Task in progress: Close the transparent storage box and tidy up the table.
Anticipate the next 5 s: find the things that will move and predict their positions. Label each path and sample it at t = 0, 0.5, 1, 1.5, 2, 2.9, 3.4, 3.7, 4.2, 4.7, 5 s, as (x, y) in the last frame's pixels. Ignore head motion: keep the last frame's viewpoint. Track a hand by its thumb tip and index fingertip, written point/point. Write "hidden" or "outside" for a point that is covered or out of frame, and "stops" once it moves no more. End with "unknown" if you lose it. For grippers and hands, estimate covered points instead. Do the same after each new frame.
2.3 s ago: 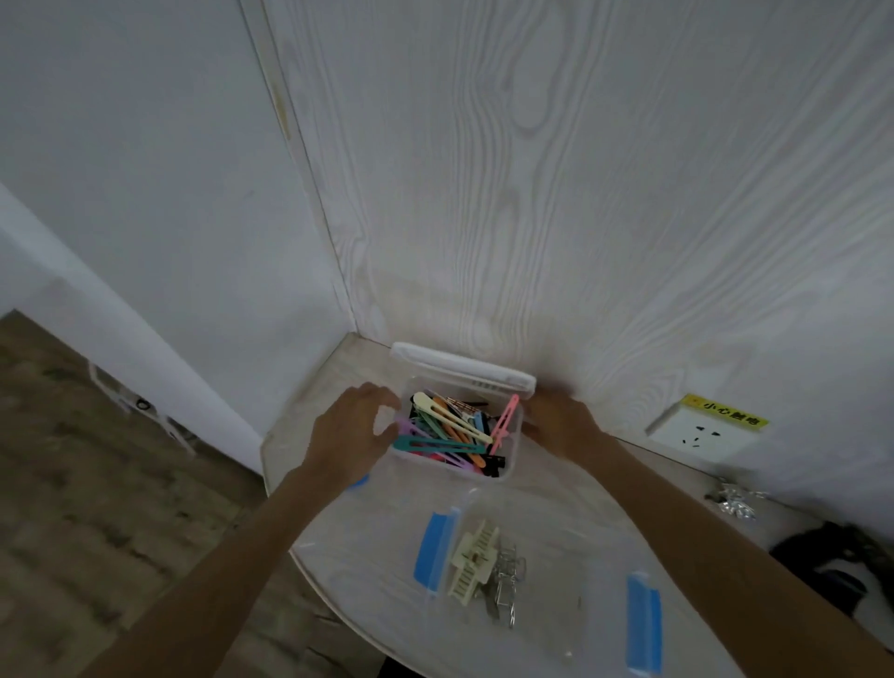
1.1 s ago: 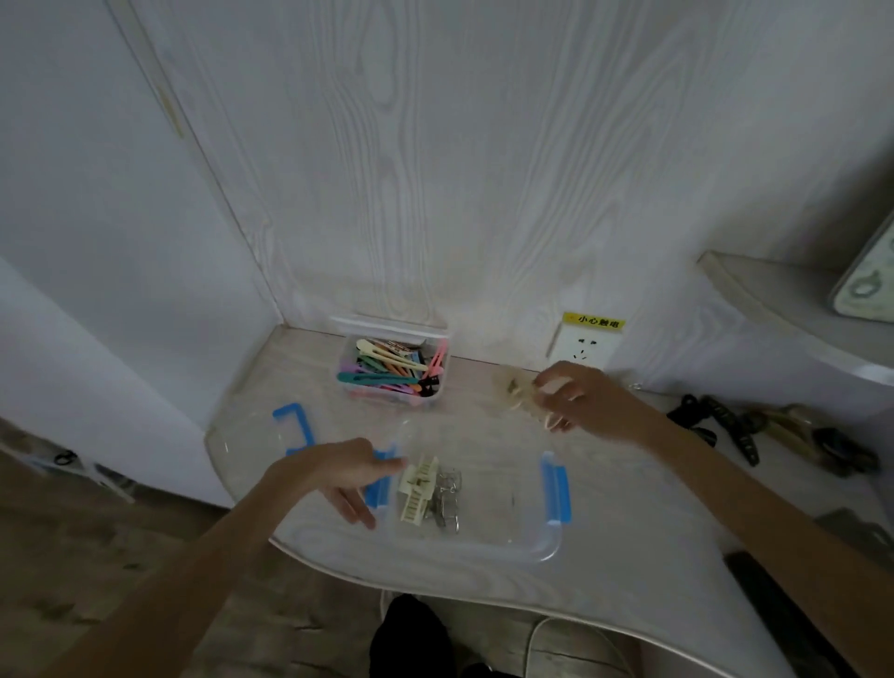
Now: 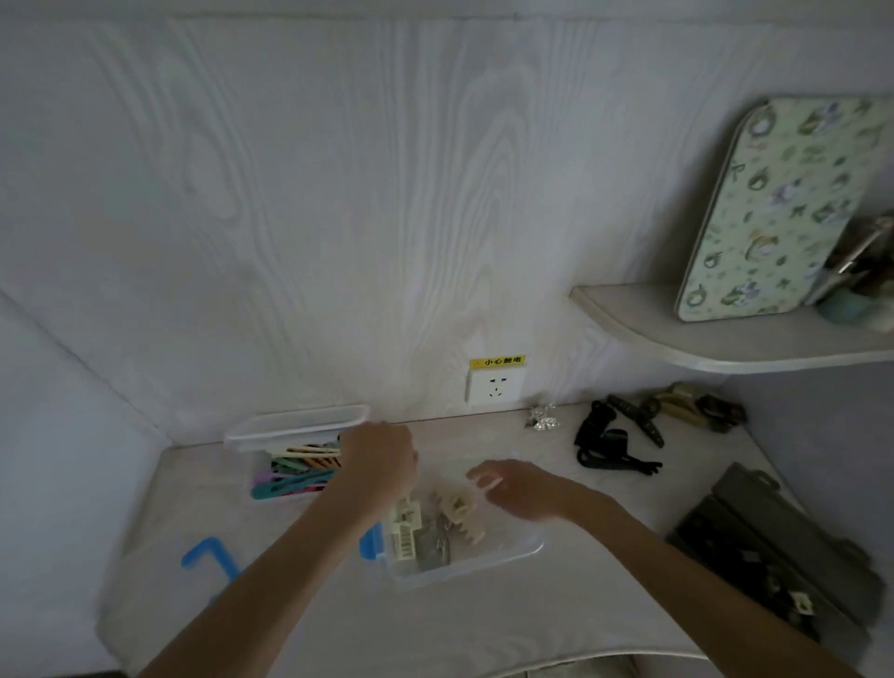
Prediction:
silver metal hair clip: (542, 415) (542, 415) (559, 427) (444, 494) (437, 534) stops
black looped claw clip: (616, 456) (616, 456) (628, 473) (559, 448) (499, 516) (494, 504) stops
black crossed claw clip: (595, 421) (595, 421) (595, 421) (595, 421) (595, 421) (601, 421) (585, 471) (580, 444) (420, 501) (416, 519) (416, 508)
dark olive claw clip: (638, 417) (638, 417) (638, 417) (638, 417) (638, 417) (634, 417) (633, 485) (620, 495) (586, 489) (439, 500) (447, 499)
left hand: (418, 438)/(393, 439) (548, 417)/(553, 381) (559, 400)/(561, 402) (436, 488)/(442, 476) (426, 490)/(413, 488) (597, 434)/(608, 392) (586, 444)/(583, 437) (576, 423)/(574, 421) (404, 496)/(406, 497) (415, 499)/(398, 504) (447, 447)/(442, 450)
right hand: (490, 486)/(466, 470) (632, 479)/(639, 429) (622, 485)/(633, 463) (559, 430)/(587, 433) (460, 484)/(482, 472) (653, 450)/(651, 405) (643, 464)/(652, 455) (639, 481)/(638, 484) (595, 505)/(605, 500) (453, 512)/(462, 492) (524, 469)/(506, 453)

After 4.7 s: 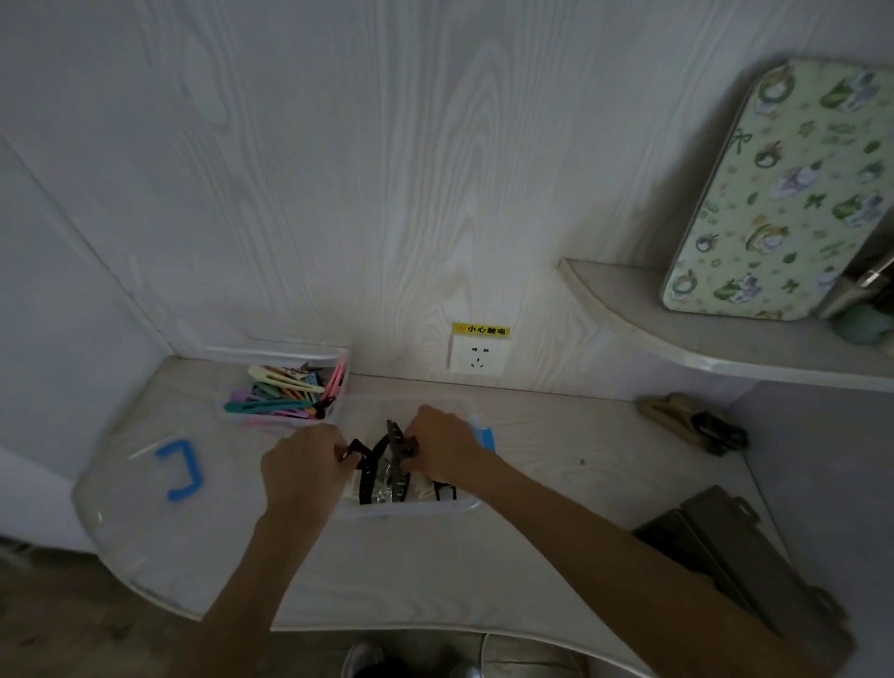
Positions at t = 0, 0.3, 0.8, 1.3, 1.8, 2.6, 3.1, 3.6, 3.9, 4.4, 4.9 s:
clear lid with blue handle: (177, 470) (177, 470) (177, 470) (177, 470) (177, 470) (177, 470) (177, 470) (179, 473) (190, 470) (354, 443) (402, 449)
tan large claw clip: (673, 417) (673, 417) (673, 417) (625, 450) (560, 415) (384, 467) stops
black rectangular claw clip: (718, 432) (718, 432) (718, 432) (688, 446) (627, 440) (394, 449) (399, 447) (403, 446) (403, 446) hidden hidden
left hand: (361, 439)/(345, 441) (400, 395)/(397, 398) (654, 422)/(681, 390) (624, 458)/(620, 449) (568, 424)/(580, 426) (361, 465)/(377, 460) (145, 465)/(153, 439) (115, 506)/(93, 497) (117, 498)/(124, 515) (269, 438)/(270, 448) (336, 446)/(326, 433)
right hand: (400, 463)/(416, 448) (472, 432)/(460, 414) (745, 460)/(763, 418) (687, 479)/(676, 445) (614, 456)/(618, 443) (391, 433)/(396, 401) (321, 453)/(342, 425) (215, 488)/(251, 461) (207, 467)/(239, 442) (408, 401)/(414, 384) (464, 413)/(466, 385)

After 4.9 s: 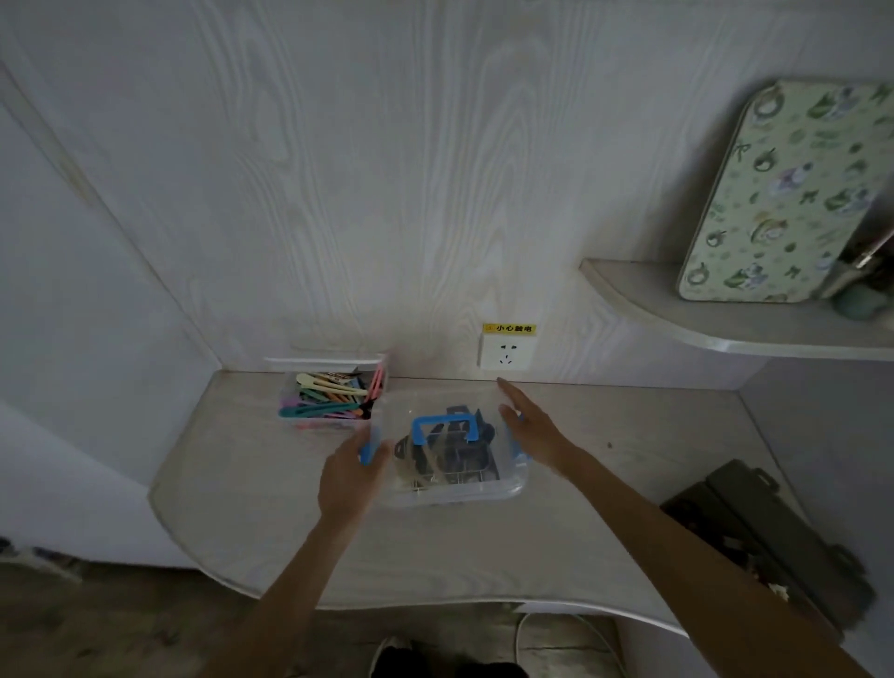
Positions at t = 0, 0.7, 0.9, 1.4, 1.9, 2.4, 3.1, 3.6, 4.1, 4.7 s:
small clear box of colorful hair clips: (332, 394) (332, 394) (332, 394) (332, 394) (332, 394) (332, 394) (319, 393) (259, 386) (272, 390) (283, 387)
clear storage box with blue latches: (450, 456) (447, 457) (451, 458) (454, 456) (461, 449) (469, 408) (431, 405) (373, 394) (381, 389) (381, 389)
clear lid with blue handle: (446, 440) (445, 438) (448, 440) (452, 438) (461, 432) (467, 392) (431, 389) (371, 374) stops
left hand: (390, 440)/(377, 430) (388, 446)/(380, 451) (393, 446)/(382, 449) (382, 438)/(376, 454) (394, 426)/(388, 426) (419, 393)/(403, 378) (308, 365)/(305, 356) (242, 413)/(248, 385) (210, 433)/(221, 396) (218, 446)/(224, 414)
right hand: (501, 404)/(499, 379) (501, 430)/(503, 436) (501, 432)/(504, 438) (504, 429)/(519, 419) (516, 430)/(530, 437) (523, 400)/(530, 384) (477, 400)/(489, 378) (325, 360)/(329, 340) (277, 403)/(275, 375) (271, 412)/(259, 366)

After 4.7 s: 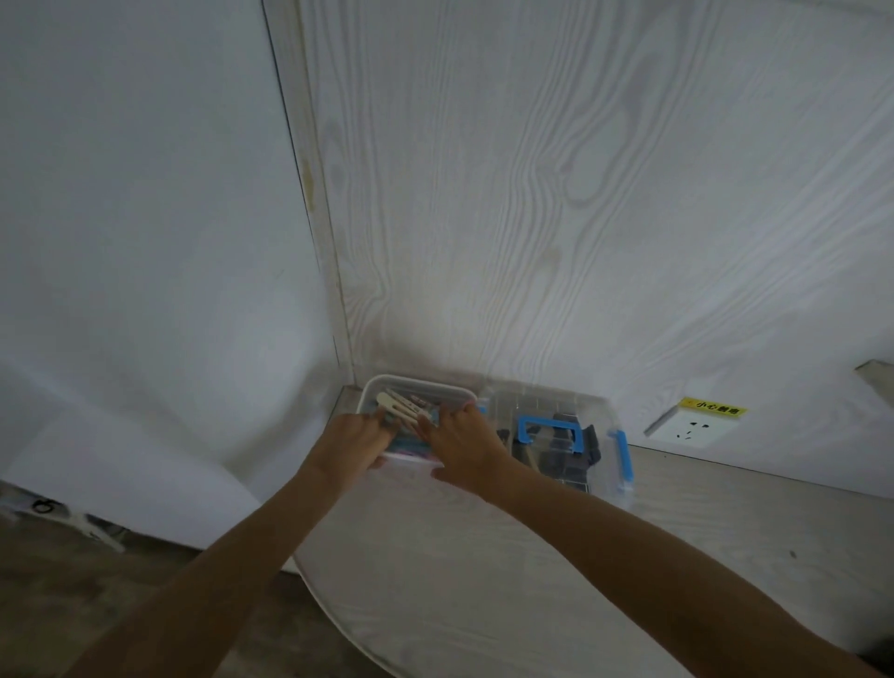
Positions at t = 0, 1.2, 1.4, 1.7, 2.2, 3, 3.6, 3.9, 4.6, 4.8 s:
small clear box of colorful hair clips: (415, 415) (362, 400) stops
dark translucent hinged case: outside outside outside outside outside outside outside outside (828, 529) (688, 465)
left hand: (370, 488)/(376, 451) (723, 483)/(725, 479) (868, 574)/(867, 573) outside (847, 503)/(830, 537) outside/(863, 538) (823, 677)/(875, 630) outside/(861, 556) (669, 487)/(647, 491) (552, 436)/(556, 454)
right hand: (431, 459)/(420, 401) (835, 558)/(806, 551) outside outside outside outside outside outside (813, 502)/(802, 527) (689, 433)/(688, 467)

